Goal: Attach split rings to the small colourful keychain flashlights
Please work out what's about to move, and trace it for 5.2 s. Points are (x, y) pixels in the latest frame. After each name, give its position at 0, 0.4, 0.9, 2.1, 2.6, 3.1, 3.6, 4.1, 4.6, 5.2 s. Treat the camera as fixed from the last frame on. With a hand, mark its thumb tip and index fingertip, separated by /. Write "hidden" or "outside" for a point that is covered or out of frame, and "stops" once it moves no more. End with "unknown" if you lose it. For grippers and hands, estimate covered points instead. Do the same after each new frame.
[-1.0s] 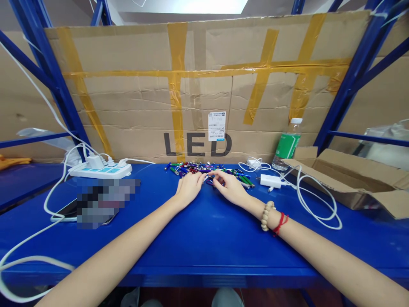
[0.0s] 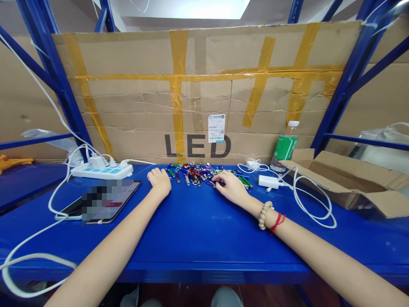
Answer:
left hand: (162, 177)/(162, 174) (159, 175)/(159, 169) (169, 178)/(175, 174) (185, 168)/(185, 165) (209, 179)/(203, 181) (210, 180)/(204, 182) (211, 181)/(204, 182) (212, 182)/(205, 183) (212, 184)/(206, 182) (211, 182)/(208, 182)
right hand: (218, 183)/(213, 182) (219, 183)/(214, 182) (213, 188)/(210, 183) (214, 184)/(215, 171) (212, 183)/(211, 172) (217, 179)/(213, 171) (222, 179)/(218, 166) (220, 181)/(222, 160) (219, 185)/(217, 164) (218, 180)/(216, 178)

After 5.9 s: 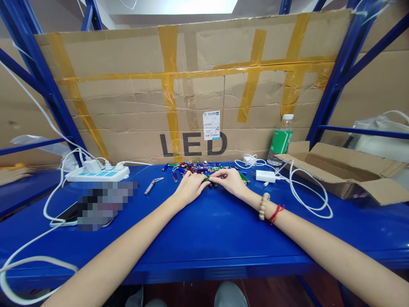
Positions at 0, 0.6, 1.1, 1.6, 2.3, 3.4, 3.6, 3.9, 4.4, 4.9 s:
left hand: (210, 182)/(206, 183) (207, 181)/(204, 180) (208, 183)/(204, 182) (208, 182)/(204, 181) (205, 179)/(201, 180) (203, 180)/(201, 179) (205, 181)/(201, 179) (205, 181)/(203, 178) (206, 181)/(204, 179) (202, 178)/(199, 175)

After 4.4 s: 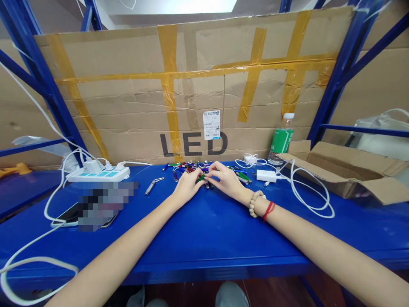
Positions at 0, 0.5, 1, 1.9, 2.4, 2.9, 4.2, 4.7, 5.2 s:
green keychain flashlight: (200, 178) (198, 176) (199, 177) (200, 176) (201, 177) (201, 179) (198, 174) (191, 172) (192, 172)
left hand: (206, 181)/(204, 179) (203, 178)/(199, 175) (203, 178)/(199, 176) (203, 178)/(199, 176) (205, 179)/(203, 178) (206, 179)/(204, 177) (202, 174)/(200, 173) (195, 171)/(194, 171) (196, 171)/(194, 172)
right hand: (208, 177)/(207, 180) (214, 173)/(210, 171) (212, 178)/(209, 171) (213, 179)/(209, 175) (209, 174)/(207, 174) (208, 174)/(206, 175) (214, 179)/(215, 174) (217, 176)/(208, 175) (208, 183)/(199, 181)

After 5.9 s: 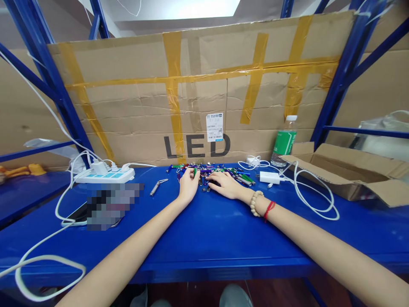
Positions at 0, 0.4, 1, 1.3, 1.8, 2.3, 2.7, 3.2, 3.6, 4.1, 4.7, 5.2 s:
green keychain flashlight: (195, 172) (196, 172) (196, 172) (197, 172) (197, 172) (204, 177) (205, 178) (194, 170) stops
left hand: (200, 171)/(199, 172) (201, 171)/(199, 173) (201, 171)/(200, 173) (202, 171)/(200, 174) (202, 171)/(201, 174) (210, 175)/(211, 176) (211, 177)/(214, 176) (199, 168)/(202, 171) (196, 167)/(198, 172) stops
right hand: (208, 184)/(205, 179) (206, 186)/(203, 178) (209, 183)/(206, 181) (209, 183)/(205, 179) (209, 184)/(205, 180) (214, 174)/(210, 174) (212, 169)/(211, 163) (216, 170)/(212, 169) (209, 182)/(206, 178) stops

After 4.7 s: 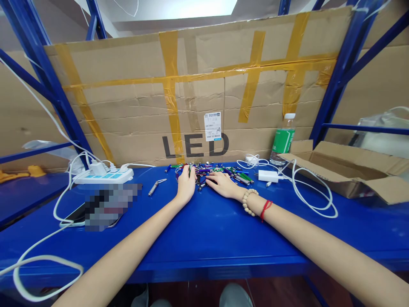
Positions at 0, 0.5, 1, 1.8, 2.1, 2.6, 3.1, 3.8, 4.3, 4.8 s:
green keychain flashlight: (190, 171) (190, 171) (190, 171) (190, 172) (190, 172) (190, 171) (192, 172) (200, 173) (204, 176) (205, 176)
left hand: (194, 167)/(196, 172) (195, 167)/(196, 172) (195, 167)/(197, 173) (196, 167)/(197, 172) (195, 167)/(197, 172) (196, 167)/(198, 173) (196, 167)/(199, 178) (206, 172)/(208, 176) (209, 175)/(213, 174) (208, 176)/(213, 173)
right hand: (206, 180)/(204, 179) (207, 179)/(206, 180) (208, 178)/(207, 180) (208, 179)/(206, 181) (207, 180)/(206, 179) (216, 173)/(212, 169) (219, 163)/(216, 166) (216, 165)/(213, 164) (210, 169)/(208, 170) (210, 175)/(207, 173)

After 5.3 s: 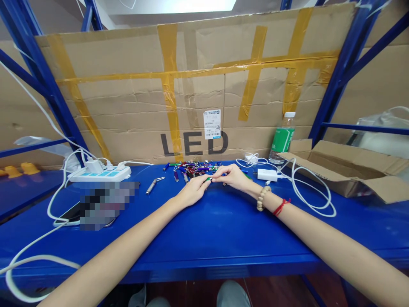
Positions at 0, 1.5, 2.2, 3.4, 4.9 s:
left hand: (211, 181)/(215, 181) (209, 183)/(211, 186) (208, 177)/(213, 176) (210, 179)/(214, 183) (209, 175)/(215, 172)

